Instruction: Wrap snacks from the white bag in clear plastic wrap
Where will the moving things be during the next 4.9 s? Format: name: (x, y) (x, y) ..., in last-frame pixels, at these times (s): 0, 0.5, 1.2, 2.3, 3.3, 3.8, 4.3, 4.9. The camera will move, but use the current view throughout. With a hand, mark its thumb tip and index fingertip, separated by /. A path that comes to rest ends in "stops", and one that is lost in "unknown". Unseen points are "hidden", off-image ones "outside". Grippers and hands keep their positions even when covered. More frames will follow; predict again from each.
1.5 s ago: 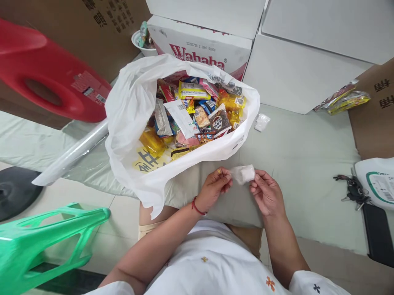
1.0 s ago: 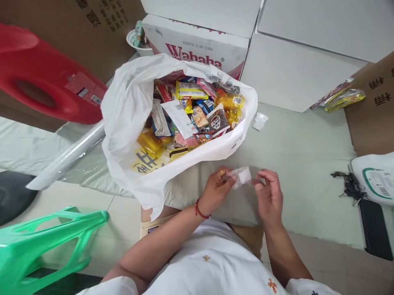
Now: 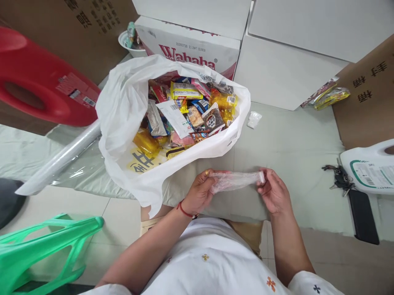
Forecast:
clear plastic wrap sheet: (237, 180) (230, 173) (233, 180) (247, 176) (241, 180) (242, 182) (241, 183) (249, 174)
left hand: (222, 178)/(212, 181) (213, 173)/(205, 177) (217, 176)/(209, 181) (235, 177)/(228, 182) (235, 174)/(233, 180) (240, 179)/(236, 186) (236, 177)/(230, 177) (233, 169)/(226, 173)
right hand: (270, 171)/(262, 169) (287, 174)/(287, 175) (293, 178)/(293, 175) (252, 177)/(248, 179) (251, 178)/(248, 182) (249, 173)/(248, 180) (242, 176)/(240, 177) (272, 172)/(274, 173)

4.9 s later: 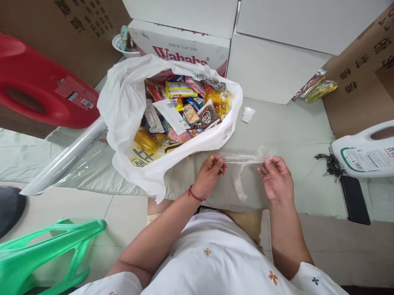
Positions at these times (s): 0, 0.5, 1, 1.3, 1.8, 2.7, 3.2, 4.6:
clear plastic wrap sheet: (244, 163) (251, 157) (257, 160) (260, 155) (254, 149) (252, 151) (240, 155) (240, 157)
left hand: (228, 159)/(222, 164) (234, 154)/(234, 165) (256, 151)/(249, 164) (252, 154)/(249, 161) (238, 147)/(239, 157) (245, 154)/(235, 168) (234, 151)/(225, 164) (224, 152)/(224, 160)
right hand: (265, 160)/(268, 162) (270, 151)/(272, 156) (266, 163)/(267, 165) (277, 157)/(276, 162) (254, 153)/(253, 161) (263, 145)/(261, 154) (252, 157)/(251, 165) (243, 171)/(240, 175)

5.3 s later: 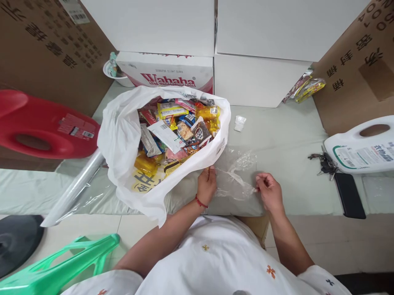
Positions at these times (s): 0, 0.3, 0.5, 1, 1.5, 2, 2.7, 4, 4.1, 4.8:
clear plastic wrap sheet: (235, 174) (235, 175) (235, 176) (236, 177) (235, 184) (241, 185) (240, 184) stops
right hand: (256, 176)/(256, 178) (240, 182)/(238, 183) (260, 179)/(258, 182) (244, 188)/(242, 191) (261, 195)/(261, 200) (267, 200)/(266, 203) (250, 166)/(250, 172) (267, 178)/(267, 177) (268, 174)/(268, 173) (261, 148)/(256, 148)

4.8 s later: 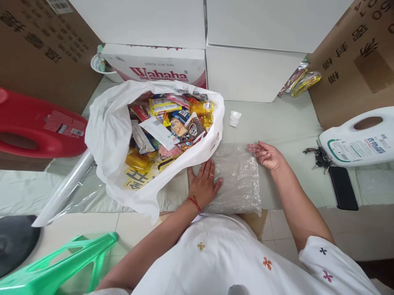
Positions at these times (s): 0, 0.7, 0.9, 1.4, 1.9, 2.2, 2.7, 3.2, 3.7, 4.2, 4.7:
clear plastic wrap sheet: (235, 178) (235, 179) (235, 178) (236, 178) (235, 178) (237, 177) (238, 179) (238, 181) (239, 182) (242, 178) (248, 180)
right hand: (256, 144)/(251, 144) (254, 147)/(257, 149) (253, 147)/(260, 149) (262, 144)/(266, 147) (261, 159)/(254, 156) (266, 158)/(263, 158) (271, 174)/(265, 172) (266, 194)/(262, 188) (272, 176)/(273, 166) (265, 157)/(268, 147) (216, 218)/(214, 200)

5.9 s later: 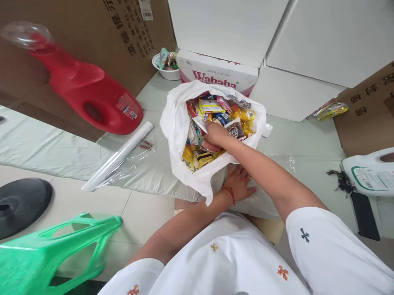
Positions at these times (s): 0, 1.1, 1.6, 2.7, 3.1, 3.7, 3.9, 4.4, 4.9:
flat white snack packet: (201, 125) (219, 113) (254, 102) (279, 168) (268, 171) (271, 170) (270, 171) (273, 190) (281, 187)
silver snack packet: (194, 133) (212, 114) (241, 102) (263, 176) (263, 174) (264, 171) (260, 172) (263, 182) (263, 182)
slim red snack packet: hidden hidden hidden (273, 166) (272, 165) (270, 163) (269, 163) (270, 176) (270, 176)
left hand: (257, 188)/(255, 171) (256, 187)/(253, 171) (255, 186)/(253, 169) (258, 189)/(253, 167) (257, 188)/(252, 166) (256, 187)/(251, 166) (256, 185)/(251, 166) (257, 187)/(250, 165) (257, 187)/(255, 167)
right hand: (205, 136)/(205, 126) (209, 128)/(213, 116) (233, 115)/(240, 112) (271, 168)/(280, 169) (266, 179)/(277, 170) (261, 177)/(272, 172) (258, 179)/(269, 171) (271, 160)/(269, 150) (280, 164)/(277, 163)

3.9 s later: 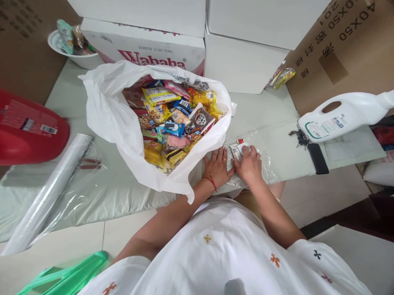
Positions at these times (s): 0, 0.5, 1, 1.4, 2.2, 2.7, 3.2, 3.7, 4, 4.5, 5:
flat white snack packet: (244, 148) (251, 165) (255, 161) (259, 167) (259, 167) (259, 167) (258, 159) (274, 153) (245, 152) (254, 155) (254, 155)
silver snack packet: (236, 152) (241, 161) stops
slim red snack packet: (241, 142) (244, 154) (244, 154) (244, 151) (247, 153) (248, 155) stops
left hand: (235, 166)/(226, 149) (237, 167)/(225, 148) (237, 167)/(230, 149) (237, 166)/(228, 149) (236, 166)/(228, 148) (237, 166)/(227, 148) (237, 166)/(226, 148) (237, 168)/(227, 148) (236, 168)/(225, 148) (209, 160)/(219, 155) (225, 154)/(226, 156)
right hand: (236, 159)/(243, 149) (242, 138)/(239, 129) (251, 140)/(249, 139) (240, 143)/(243, 142) (244, 150)/(248, 150) (244, 150)/(248, 152) (254, 166)/(263, 159) (271, 159)/(271, 158) (244, 160)/(247, 155) (232, 187)/(228, 184) (266, 178)/(263, 179)

